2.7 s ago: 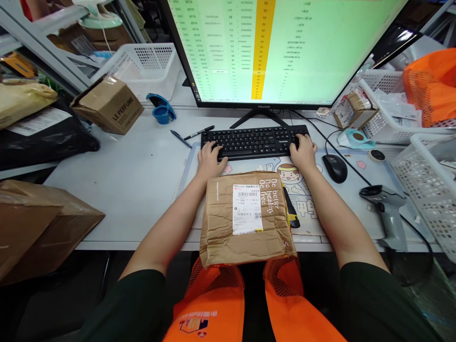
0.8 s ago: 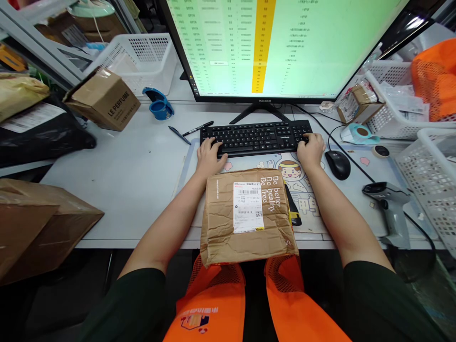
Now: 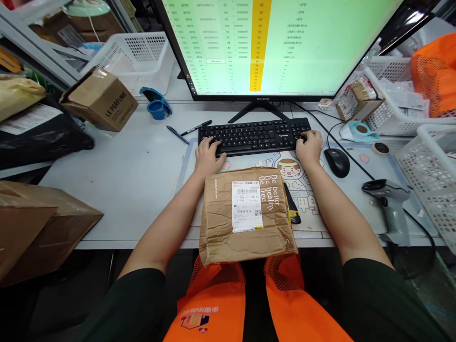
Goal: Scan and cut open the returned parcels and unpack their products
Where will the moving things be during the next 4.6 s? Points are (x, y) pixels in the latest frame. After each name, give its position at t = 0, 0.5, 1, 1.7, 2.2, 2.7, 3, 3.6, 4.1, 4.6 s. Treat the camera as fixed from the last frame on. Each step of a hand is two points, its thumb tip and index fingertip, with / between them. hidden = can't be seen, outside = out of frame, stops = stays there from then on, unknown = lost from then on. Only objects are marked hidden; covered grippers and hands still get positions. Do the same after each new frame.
right hand: (302, 141)/(300, 136) (301, 141)/(299, 134) (299, 136)/(301, 128) (299, 135)/(304, 119) (299, 132)/(301, 122) (298, 135)/(301, 123) (299, 134)/(302, 124) (296, 134)/(300, 124) (305, 133)/(309, 124) (331, 151)/(335, 143)

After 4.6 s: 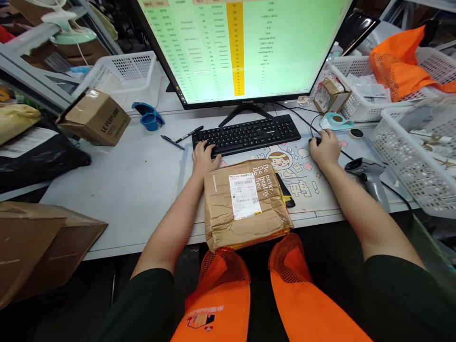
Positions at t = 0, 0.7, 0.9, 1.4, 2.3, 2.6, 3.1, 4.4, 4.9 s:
brown cardboard parcel with yellow tape: (246, 204) (246, 204) (246, 204) (243, 206) (243, 206) (243, 207) (246, 208) (155, 198) (162, 186)
black and yellow utility knife: (286, 192) (286, 192) (286, 192) (286, 192) (286, 192) (286, 192) (286, 192) (278, 183) (289, 187)
left hand: (219, 156)/(214, 146) (215, 151)/(216, 148) (221, 157)/(223, 163) (218, 182)/(223, 180) (224, 170)/(227, 169) (225, 170)/(228, 169) (243, 225)/(246, 197) (110, 203)/(90, 181) (182, 179)/(166, 163)
right hand: (314, 141)/(317, 134) (311, 146)/(317, 134) (311, 147)/(317, 135) (311, 147)/(316, 137) (312, 148)/(314, 139) (311, 147)/(312, 139) (314, 142)/(315, 134) (282, 191)/(275, 179) (271, 164)/(272, 157)

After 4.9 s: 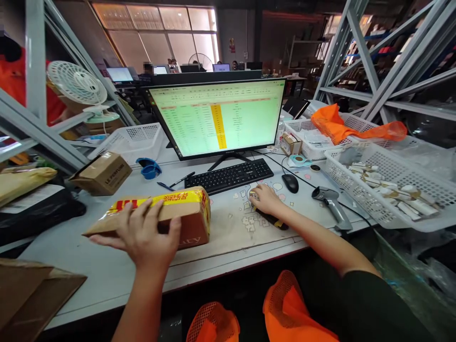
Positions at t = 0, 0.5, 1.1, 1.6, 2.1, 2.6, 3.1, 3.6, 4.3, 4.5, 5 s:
brown cardboard parcel with yellow tape: (160, 219) (149, 227) (164, 219) (163, 218) (163, 215) (160, 221) (170, 214) (174, 213) (174, 212) (176, 211) (179, 212)
black and yellow utility knife: (269, 217) (270, 217) (245, 224) (213, 224) (212, 223) (256, 170) (207, 230) (228, 211) (216, 223) (216, 222) (249, 183)
left hand: (175, 214)/(164, 202) (178, 231)/(156, 218) (190, 223)/(172, 208) (190, 225)/(173, 210) (190, 225)/(173, 209) (171, 237)/(158, 223) (186, 229)/(170, 208) (190, 225)/(178, 209) (176, 220)/(175, 203) (179, 217)/(178, 200) (176, 220)/(180, 203)
right hand: (251, 197)/(252, 192) (245, 184)/(247, 176) (247, 230)/(240, 219) (218, 230)/(213, 219) (215, 230)/(211, 220) (253, 180)/(254, 174) (209, 241)/(204, 222) (234, 206)/(233, 195) (219, 231)/(214, 213) (217, 231)/(214, 213) (249, 192)/(249, 180)

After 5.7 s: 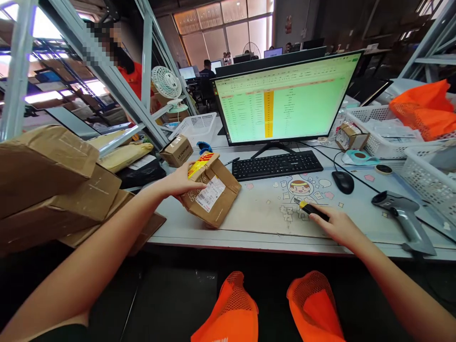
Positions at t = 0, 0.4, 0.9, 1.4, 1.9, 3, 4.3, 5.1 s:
brown cardboard parcel with yellow tape: (209, 190) (226, 195) (221, 187) (227, 186) (229, 186) (233, 188) (253, 205) (258, 211)
black and yellow utility knife: (312, 211) (301, 220) (262, 195) (258, 196) (260, 195) (264, 197) (271, 221) (284, 244)
left hand: (201, 185)/(195, 163) (199, 201)/(220, 182) (241, 190)/(230, 173) (238, 191)/(234, 177) (237, 192)/(235, 174) (236, 186)/(238, 177) (236, 222)/(249, 221) (253, 234)/(267, 229)
right hand: (312, 214)/(307, 205) (303, 227)/(293, 211) (263, 202)/(258, 187) (257, 205)/(254, 190) (259, 205)/(256, 190) (261, 203)/(258, 187) (279, 227)/(266, 214) (296, 253)/(279, 239)

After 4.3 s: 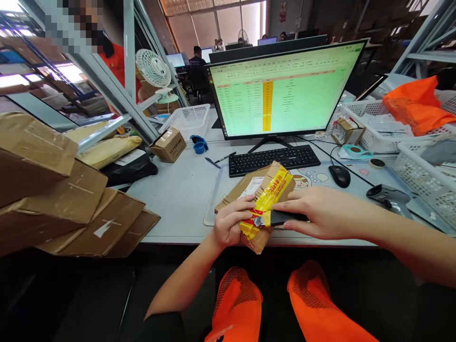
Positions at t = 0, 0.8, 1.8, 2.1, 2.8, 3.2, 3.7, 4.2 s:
brown cardboard parcel with yellow tape: (256, 201) (260, 207) (261, 216) (259, 214) (255, 200) (260, 197) (248, 193) (247, 192)
black and yellow utility knife: (278, 218) (292, 241) (333, 178) (329, 187) (319, 192) stops
left hand: (239, 219)/(252, 217) (256, 230)/(270, 225) (253, 254)/(269, 257) (252, 248)/(267, 247) (232, 215)/(238, 207) (241, 215)/(240, 202) (218, 169)/(222, 173) (241, 222)/(239, 205)
right hand: (284, 223)/(270, 210) (302, 248)/(284, 234) (335, 184)/(344, 185) (328, 190)/(329, 186) (256, 195)/(268, 193) (259, 189)/(270, 191) (268, 215)/(266, 211) (274, 165)/(268, 165)

